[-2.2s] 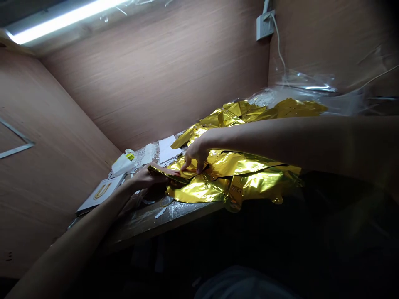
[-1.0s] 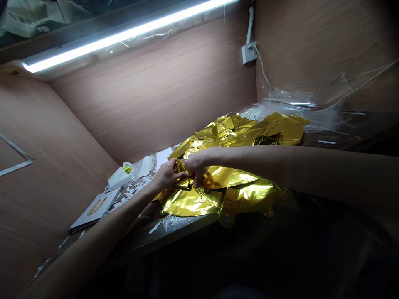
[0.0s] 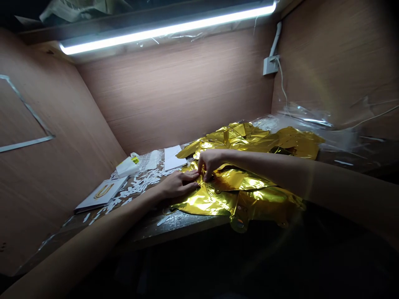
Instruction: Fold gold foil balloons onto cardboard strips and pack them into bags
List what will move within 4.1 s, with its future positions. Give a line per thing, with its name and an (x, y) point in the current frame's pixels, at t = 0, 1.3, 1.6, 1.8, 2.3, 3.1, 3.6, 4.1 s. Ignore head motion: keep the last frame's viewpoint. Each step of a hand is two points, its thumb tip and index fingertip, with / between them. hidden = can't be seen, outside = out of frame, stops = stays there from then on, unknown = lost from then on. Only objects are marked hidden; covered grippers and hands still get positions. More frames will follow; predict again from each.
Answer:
small folded gold foil balloon: (197, 173) (197, 171) (194, 170) (191, 174) (186, 177) (191, 177) stops
left hand: (198, 187)/(204, 176) (194, 182)/(203, 175) (194, 181)/(202, 177) (194, 182)/(196, 183) (193, 183)/(188, 172) (192, 178)/(193, 182) (194, 183)/(195, 178) (189, 183)/(194, 177)

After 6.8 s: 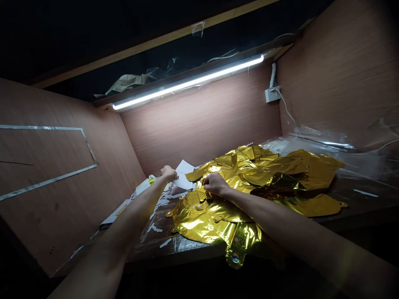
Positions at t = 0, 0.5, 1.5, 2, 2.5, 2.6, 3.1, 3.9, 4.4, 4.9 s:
small folded gold foil balloon: (203, 190) (203, 191) (202, 192) (203, 192) (203, 194) (203, 190) (199, 190) (189, 186) (193, 192) (195, 192)
white cardboard strip with printed back: (184, 174) (183, 174) hidden hidden hidden (177, 175) (181, 173) (183, 160) (185, 159) (183, 163)
right hand: (207, 187)/(202, 187) (208, 188)/(202, 188) (208, 189)/(203, 191) (209, 190)/(205, 192) (209, 189)/(204, 192) (209, 185)/(204, 186) (204, 183)/(199, 182) (192, 185)/(193, 177) (194, 191)/(194, 186) (195, 196)/(199, 194)

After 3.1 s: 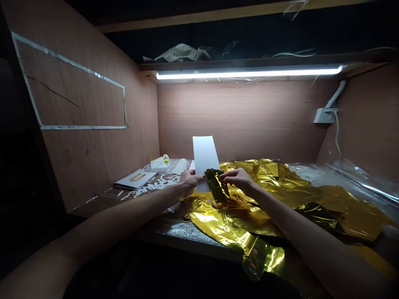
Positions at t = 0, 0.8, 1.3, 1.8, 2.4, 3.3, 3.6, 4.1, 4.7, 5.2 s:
small folded gold foil balloon: (216, 185) (213, 178) (214, 185) (216, 186) (217, 186) (217, 185) (220, 176) (221, 173) (232, 172) (233, 189)
white cardboard strip with printed back: (206, 162) (222, 150) (224, 150) (218, 153) (216, 160) (217, 155) (211, 176) (220, 196) stops
left hand: (208, 175)/(204, 172) (214, 179)/(214, 175) (210, 181)/(210, 161) (209, 179)/(214, 169) (210, 178)/(209, 173) (208, 176)/(209, 169) (211, 176)/(214, 176) (246, 231)/(239, 233) (311, 265)/(287, 223) (226, 186)/(233, 172)
right hand: (224, 181)/(219, 177) (217, 178)/(218, 171) (216, 184)/(215, 180) (215, 190)/(218, 189) (215, 189)/(219, 190) (215, 188)/(216, 187) (219, 181)/(220, 181) (220, 178)/(222, 179) (231, 176)/(233, 176) (229, 191)/(232, 194)

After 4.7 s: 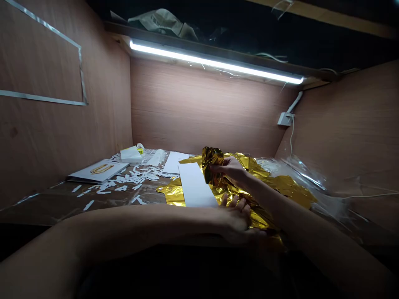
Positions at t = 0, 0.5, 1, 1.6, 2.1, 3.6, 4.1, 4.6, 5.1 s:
small folded gold foil balloon: (212, 164) (212, 181) (206, 183) (207, 185) (202, 183) (195, 199) stops
white cardboard strip with printed back: (196, 187) (196, 187) (196, 187) (196, 187) (196, 187) (196, 187) (196, 187) (192, 162) (193, 170)
left hand: (271, 241)/(254, 209) (206, 178)/(214, 164) (200, 178)/(205, 164) (197, 179)/(198, 171) (197, 171)/(198, 166) (191, 203)/(201, 195) (193, 209)/(199, 198) (202, 215)/(199, 197) (202, 211)/(199, 196)
right hand: (210, 169)/(212, 169) (208, 183)/(211, 186) (203, 187)/(205, 191) (204, 188)/(206, 190) (199, 188)/(204, 186) (196, 192)/(197, 196) (194, 191)/(194, 190) (198, 182)/(197, 173) (202, 183)/(199, 182)

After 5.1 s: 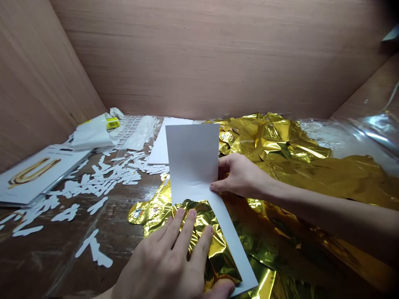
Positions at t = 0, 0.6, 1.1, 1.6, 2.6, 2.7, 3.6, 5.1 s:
small folded gold foil balloon: (206, 243) (205, 247) (205, 249) (208, 250) (210, 251) (210, 251) (210, 254) (208, 245)
left hand: (219, 275)/(210, 227) (221, 282)/(213, 231) (221, 287)/(214, 229) (221, 289)/(212, 231) (221, 287)/(211, 236) (222, 288)/(211, 238) (221, 292)/(210, 246) (220, 273)/(215, 227)
right hand: (214, 189)/(209, 185) (214, 182)/(211, 167) (201, 216)/(196, 216) (203, 211)/(189, 206) (193, 224)/(181, 193) (190, 224)/(180, 192) (187, 219)/(175, 201) (212, 191)/(205, 182)

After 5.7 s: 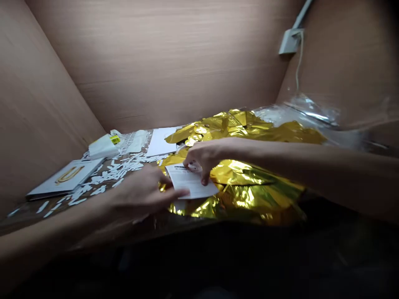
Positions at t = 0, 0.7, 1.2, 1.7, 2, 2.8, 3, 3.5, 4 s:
white cardboard strip with printed back: (191, 181) (180, 156) (178, 138) (183, 142) (185, 144) (185, 148) (187, 146) (186, 144) (223, 107)
left hand: (187, 190)/(175, 190) (171, 148)/(169, 150) (165, 138)/(165, 140) (165, 141)/(165, 144) (166, 140)/(168, 138) (166, 150)/(168, 146) (167, 145)/(170, 144) (168, 145)/(168, 142) (167, 143)/(162, 144)
right hand: (200, 184)/(193, 172) (189, 158)/(184, 126) (188, 143)/(195, 148) (194, 146)/(202, 152) (196, 148)/(203, 152) (198, 151)/(203, 154) (198, 149)/(203, 153) (198, 147)/(204, 151) (225, 115)/(226, 122)

